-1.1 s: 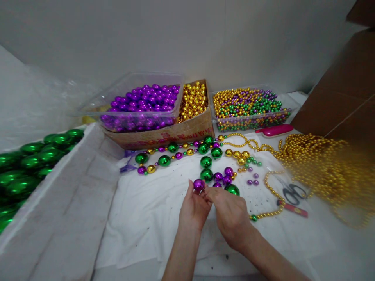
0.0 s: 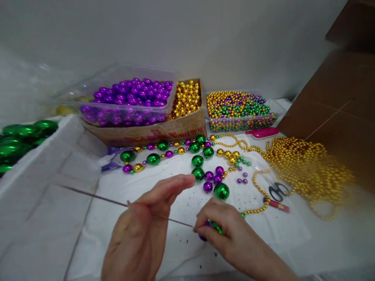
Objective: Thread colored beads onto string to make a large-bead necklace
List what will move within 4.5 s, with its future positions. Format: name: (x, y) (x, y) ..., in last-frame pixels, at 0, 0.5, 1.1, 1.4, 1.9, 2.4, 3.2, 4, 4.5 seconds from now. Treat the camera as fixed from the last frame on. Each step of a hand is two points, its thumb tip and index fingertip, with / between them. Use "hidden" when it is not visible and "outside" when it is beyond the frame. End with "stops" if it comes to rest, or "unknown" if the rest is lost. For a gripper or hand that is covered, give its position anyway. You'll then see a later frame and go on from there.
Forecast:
long beading needle: (111, 201) (229, 174) (274, 146) (245, 183) (255, 182) (263, 175) (225, 191) (224, 197) (219, 189)
partly strung bead necklace: (217, 227) (233, 223) (220, 236) (217, 212) stops
medium purple bead: (204, 233) (226, 217) (206, 223) (204, 204) (218, 218) stops
left hand: (136, 204)/(175, 187) (230, 219)/(227, 195) (216, 214)/(216, 220) (212, 209)/(211, 204) (205, 202)/(208, 196) (238, 165)/(242, 168) (208, 179)/(209, 173) (206, 179)/(203, 175) (214, 181)/(210, 174)
right hand: (200, 227)/(198, 234) (235, 194)/(234, 200) (273, 182)/(276, 190) (249, 193)/(248, 198) (259, 203)/(254, 204) (265, 200)/(263, 201) (249, 215)/(241, 213) (246, 222)/(240, 220) (236, 212)/(235, 212)

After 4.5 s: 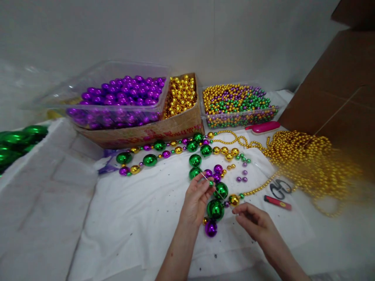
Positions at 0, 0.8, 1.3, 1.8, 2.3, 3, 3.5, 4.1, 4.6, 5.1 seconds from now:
long beading needle: (217, 190) (217, 199) (237, 191) (237, 188) (224, 199) (216, 204) (217, 204) (223, 205) (214, 207) (197, 210)
small green bead: (211, 183) (232, 230) stops
medium gold bead: hidden (230, 157) (230, 157) (233, 156) (195, 196) (180, 192) (181, 192) (186, 196) (183, 197) (191, 198)
left hand: (211, 183)/(207, 175) (217, 197)/(217, 201) (229, 165)/(231, 158) (233, 160)/(235, 155) (195, 196)/(199, 186) (183, 192)/(185, 185) (184, 192)/(184, 185) (198, 198)/(186, 182) (188, 193)/(190, 189) (190, 192)/(194, 192)
right hand: (235, 215)/(234, 214) (244, 226)/(240, 232) (262, 212)/(257, 212) (271, 207)/(271, 209) (258, 206)/(257, 211) (242, 214)/(240, 219) (243, 214)/(242, 218) (245, 213)/(241, 217) (232, 223)/(233, 223) (223, 226)/(204, 217)

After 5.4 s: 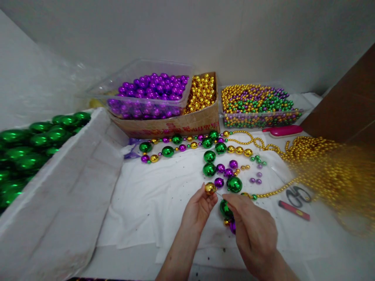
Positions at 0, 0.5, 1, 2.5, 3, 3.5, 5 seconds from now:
long beading needle: (218, 194) (215, 192) (191, 185) (299, 191) (292, 187) (286, 183) (261, 184)
partly strung bead necklace: (226, 208) (226, 208) (226, 208) (230, 228) (228, 225) (232, 228) (241, 221)
medium purple bead: (233, 227) (233, 227) (233, 227) (207, 235) (205, 231) (209, 229) (219, 217)
small green bead: hidden hidden hidden (199, 229) (201, 227) (202, 224) (210, 222)
medium gold bead: (210, 189) (208, 188) (203, 193) (201, 224) (203, 220) (206, 216) hidden
small light purple bead: (253, 180) (253, 180) (253, 180) (253, 180) (253, 180) (253, 180) (237, 168)
left hand: (205, 185)/(210, 186) (205, 185)/(209, 185) (194, 184)/(206, 182) (216, 213)/(212, 217) (221, 213)/(215, 217) (213, 198)/(214, 205) (237, 167)/(240, 166)
right hand: (237, 210)/(222, 201) (229, 207)/(217, 197) (221, 208)/(216, 191) (318, 186)/(315, 185) unknown

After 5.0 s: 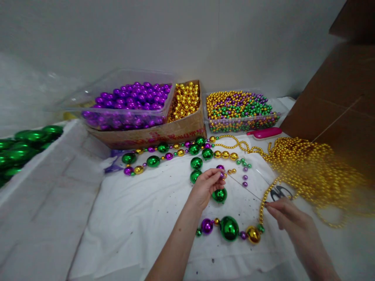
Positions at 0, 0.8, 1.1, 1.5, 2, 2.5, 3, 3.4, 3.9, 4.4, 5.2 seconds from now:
long beading needle: (246, 189) (226, 200) (227, 200) (218, 194) (232, 193) (238, 202) (230, 210) (231, 210) (234, 209) (233, 206) (225, 208)
small light purple bead: (221, 175) (200, 183) (201, 184) (219, 195) (244, 209) (253, 221) (249, 230) (246, 227) (245, 222) (244, 219) (238, 225)
large green bead: (219, 194) (219, 194) (219, 194) (219, 194) (217, 195) (212, 184) (200, 183) (206, 187) (213, 192) (210, 191) (205, 189)
left hand: (221, 174)/(224, 172) (199, 183)/(200, 181) (201, 184)/(203, 182) (218, 192)/(219, 192) (218, 192)/(214, 186) (209, 182)/(210, 179) (197, 180)/(199, 178) (204, 187)/(203, 178) (215, 197)/(208, 178) (211, 193)/(208, 181) (203, 189)/(204, 179)
right hand: (268, 208)/(265, 210) (251, 219)/(247, 220) (251, 219)/(249, 223) (238, 213)/(236, 217) (247, 217)/(247, 218) (257, 229)/(257, 234) (255, 236)/(255, 242) (250, 234)/(251, 240) (249, 229)/(248, 233) (247, 227)/(247, 226) (241, 228)/(236, 221)

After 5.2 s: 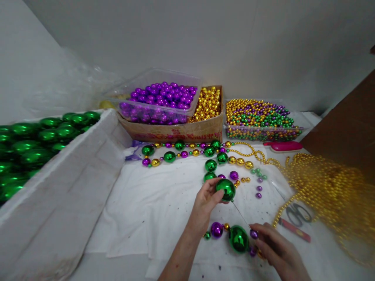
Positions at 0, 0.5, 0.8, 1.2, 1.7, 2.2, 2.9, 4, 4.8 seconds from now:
long beading needle: (240, 214) (245, 207) (231, 202) (227, 195) (228, 184) (234, 183) (238, 196) (219, 196) (197, 184)
small light purple bead: (254, 233) (263, 235) (243, 221) (243, 224) (244, 215) (244, 214) (247, 221) hidden hidden
large green bead: (225, 190) (201, 180) (214, 185) (205, 173) (203, 170) (210, 176) (205, 184) (204, 187) (205, 188)
left hand: (222, 190)/(222, 180) (195, 177)/(204, 176) (205, 181)/(219, 176) (195, 170)/(205, 166) (192, 168)/(205, 163) (200, 174)/(212, 169) (197, 181)/(211, 179) (197, 183)/(209, 182) (195, 181)/(202, 177)
right hand: (258, 237)/(250, 230) (266, 237)/(258, 227) (247, 226)/(239, 216) (239, 210)/(237, 219) (240, 194)/(237, 200) (252, 188)/(249, 189) (267, 208)/(264, 206) (232, 211)/(223, 208) (220, 201)/(215, 195)

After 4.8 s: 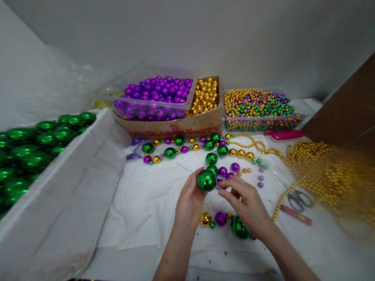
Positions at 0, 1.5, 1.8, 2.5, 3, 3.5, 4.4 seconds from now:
long beading needle: (198, 177) (276, 173) (294, 179) (277, 174) (254, 185) (253, 187) (228, 180)
small light purple bead: hidden (205, 205) (200, 211) hidden hidden hidden (200, 213)
large green bead: (206, 181) (193, 203) (190, 208) (192, 200) stops
small gold bead: (238, 175) (238, 175) (238, 175) (241, 171) (217, 179) (221, 180) (241, 187)
left hand: (196, 175)/(203, 170) (201, 189)/(197, 196) (205, 193)/(203, 199) (238, 173)/(240, 171) (217, 179)/(217, 174) (219, 180)/(220, 176) (243, 185)/(245, 188)
right hand: (222, 192)/(217, 187) (290, 179)/(288, 179) (308, 183)/(307, 183) (292, 187)/(287, 185) (288, 192)/(288, 193) (287, 194)/(285, 195) (252, 195)/(249, 199)

